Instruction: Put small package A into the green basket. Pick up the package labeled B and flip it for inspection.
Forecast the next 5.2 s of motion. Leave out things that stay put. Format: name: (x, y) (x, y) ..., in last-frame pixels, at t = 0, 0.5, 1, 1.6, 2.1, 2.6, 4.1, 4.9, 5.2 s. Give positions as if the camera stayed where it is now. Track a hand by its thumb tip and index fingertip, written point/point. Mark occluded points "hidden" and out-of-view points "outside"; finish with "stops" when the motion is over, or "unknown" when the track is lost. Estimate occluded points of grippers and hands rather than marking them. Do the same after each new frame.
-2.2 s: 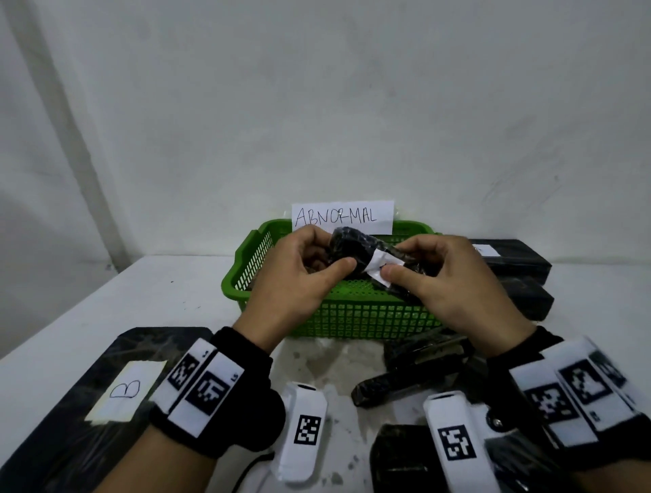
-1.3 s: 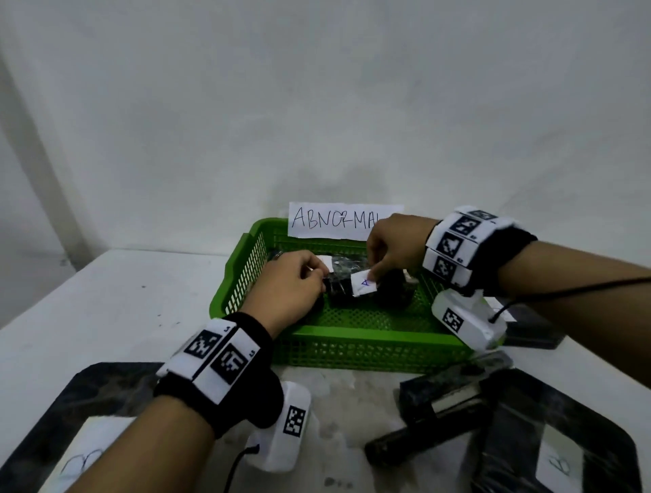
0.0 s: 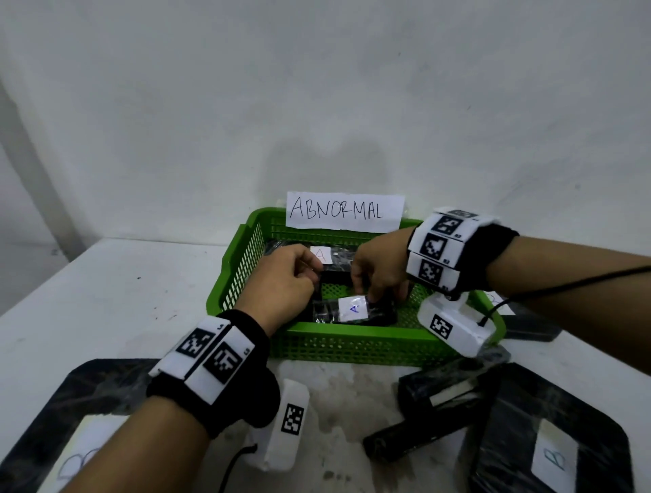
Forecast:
small slim black package labeled A: (352, 310) (350, 306) (360, 297) (363, 292) stops
small blocky black package labeled A: hidden hidden hidden (395, 270) (407, 287) (398, 270) (421, 290) (434, 292) (434, 292)
wide flat black package labeled B: (552, 445) (552, 445) (552, 445) (552, 445) (552, 445) (552, 445) (552, 445) (536, 457) (561, 470)
left hand: (301, 276)/(324, 269) (311, 269)/(324, 268) (310, 270)/(327, 272) (316, 269)/(328, 270) (320, 267)/(327, 271) (321, 268)/(327, 276) (368, 285)/(351, 293) outside/(478, 481) outside/(503, 449)
right hand: (369, 297)/(361, 295) (362, 319)/(346, 311) (385, 316)/(367, 312) (422, 288)/(397, 285) (389, 280)/(402, 279) (383, 262)/(389, 262) (415, 302)/(446, 311) (544, 456)/(549, 377) (591, 428)/(593, 418)

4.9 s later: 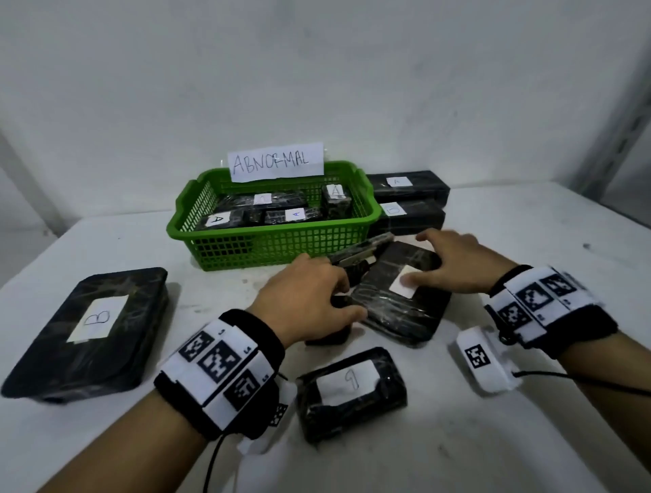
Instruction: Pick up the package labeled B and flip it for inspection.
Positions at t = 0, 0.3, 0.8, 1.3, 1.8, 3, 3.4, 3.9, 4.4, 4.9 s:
wide flat black package labeled B: (405, 291) (408, 285) (361, 189) (271, 153) (279, 166) (271, 172) (278, 156) (296, 163) (286, 160) (283, 159)
left hand: (371, 312)/(346, 291) (367, 314)/(365, 275) (284, 157)/(336, 174) (238, 158)/(231, 142) (259, 172)/(241, 157) (250, 166)/(243, 162) (232, 119)/(237, 132) (271, 163)/(237, 129) (246, 135)/(241, 150) (255, 144)/(237, 138)
right hand: (398, 280)/(414, 242) (425, 258)/(433, 256) (402, 183)/(407, 174) (298, 150)/(302, 133) (297, 165)/(308, 147) (295, 165)/(307, 156) (301, 162)/(316, 136) (311, 157)/(330, 127) (301, 166)/(324, 126) (299, 147)/(317, 142)

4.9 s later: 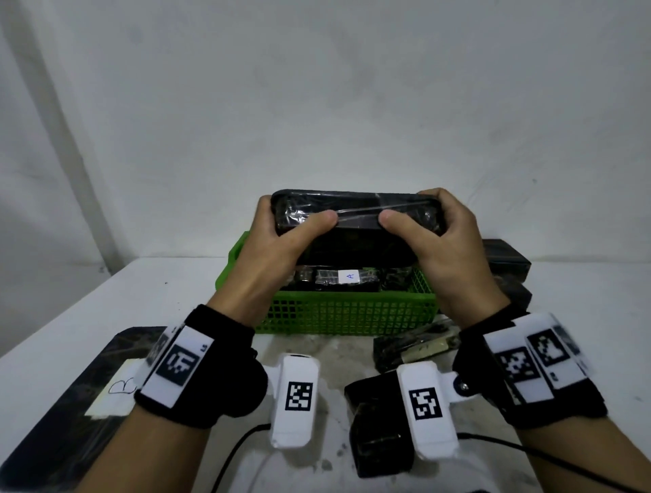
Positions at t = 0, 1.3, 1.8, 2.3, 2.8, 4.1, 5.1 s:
wide flat black package labeled B: (358, 224) (371, 222) (350, 223) (375, 207) (365, 215) (331, 228) (396, 200)
left hand: (330, 206)/(308, 197) (350, 213)/(353, 193) (316, 190)/(332, 184) (370, 247)/(358, 188) (357, 246)/(354, 182) (320, 206)/(333, 200) (356, 262)/(368, 189)
right hand: (379, 213)/(397, 207) (360, 242)/(381, 162) (359, 246)/(354, 173) (378, 202)/(373, 199) (383, 208)/(401, 187) (353, 216)/(353, 173) (445, 156)/(385, 162)

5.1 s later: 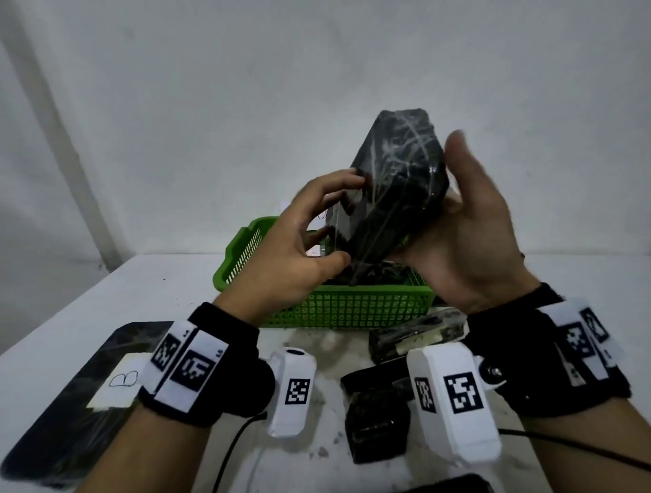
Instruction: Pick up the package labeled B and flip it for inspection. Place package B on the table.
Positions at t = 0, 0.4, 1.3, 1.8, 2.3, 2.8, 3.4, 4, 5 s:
wide flat black package labeled B: (389, 193) (356, 207) (346, 211) (346, 221) (347, 205) (374, 202) (356, 221) (349, 211) (557, 266)
left hand: (350, 255)/(361, 183) (327, 217)/(331, 158) (283, 197)/(301, 173) (318, 218)/(303, 193) (308, 182)/(309, 192) (311, 176)/(315, 192) (336, 222)/(301, 183) (327, 194)/(298, 185) (474, 271)/(461, 266)
right hand: (435, 149)/(378, 156) (353, 233)/(363, 150) (372, 206)/(407, 157) (367, 216)/(394, 182) (392, 183)/(399, 183) (403, 201)/(413, 173) (379, 226)/(398, 152) (379, 198)/(395, 197) (615, 252)/(619, 240)

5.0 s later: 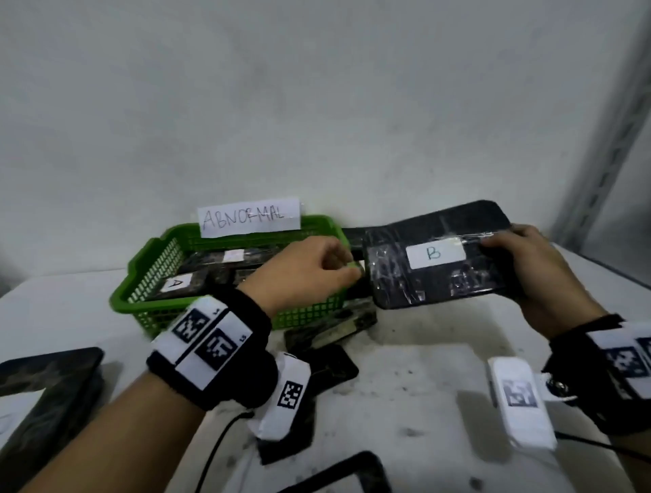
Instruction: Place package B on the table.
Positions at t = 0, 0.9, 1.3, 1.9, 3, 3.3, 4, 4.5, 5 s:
wide flat black package labeled B: (439, 254) (407, 314) (395, 310) hidden hidden hidden hidden hidden hidden
small black package labeled B: (341, 478) (341, 478) (341, 478) (285, 319) (255, 235) (254, 219) (252, 219) (265, 221) (251, 223)
left hand: (366, 267)/(358, 262) (367, 307)/(365, 294) (296, 341)/(294, 330) (247, 327)/(267, 295) (249, 246)/(245, 219) (236, 241)/(238, 201) (239, 238)/(221, 183) (233, 228)/(239, 202) (230, 232)/(234, 194)
right hand: (481, 238)/(485, 227) (417, 286)/(439, 269) (305, 458)/(298, 399) (251, 340)/(259, 301) (255, 234)/(266, 209) (261, 216)/(270, 205) (265, 213)/(250, 202) (279, 209)/(262, 220) (260, 210)/(250, 218)

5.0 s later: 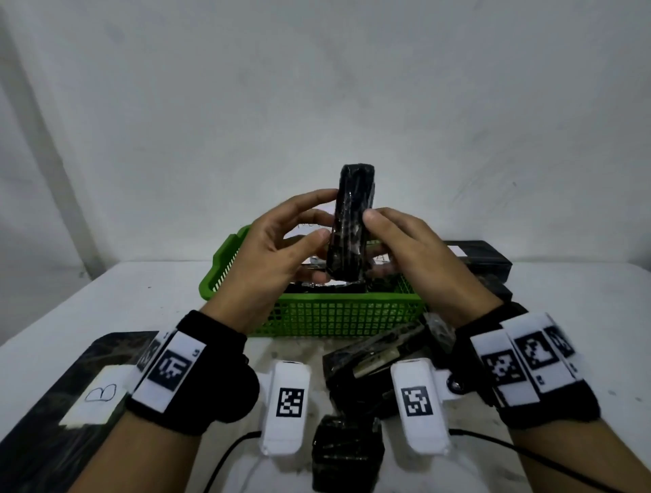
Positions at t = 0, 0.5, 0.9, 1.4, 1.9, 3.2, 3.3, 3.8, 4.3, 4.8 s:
small black package labeled B: (351, 223) (358, 223) (373, 222) (352, 229) (362, 233) (353, 236) (355, 240) (352, 246) (371, 241) (343, 227)
left hand: (330, 230)/(339, 192) (336, 231)/(339, 205) (353, 262)/(348, 204) (356, 257)/(342, 209) (344, 253)/(347, 206) (353, 280)/(351, 214) (349, 280)/(351, 211) (335, 218)/(352, 238) (364, 269)/(359, 224) (332, 254)/(340, 195)
right hand: (364, 209)/(344, 218) (361, 218)/(339, 219) (374, 222)/(367, 207) (379, 193)/(352, 208) (373, 238)/(360, 221) (372, 221)/(349, 209) (369, 234)/(344, 216) (350, 256)/(364, 194) (374, 225)/(374, 204) (374, 205)/(359, 189)

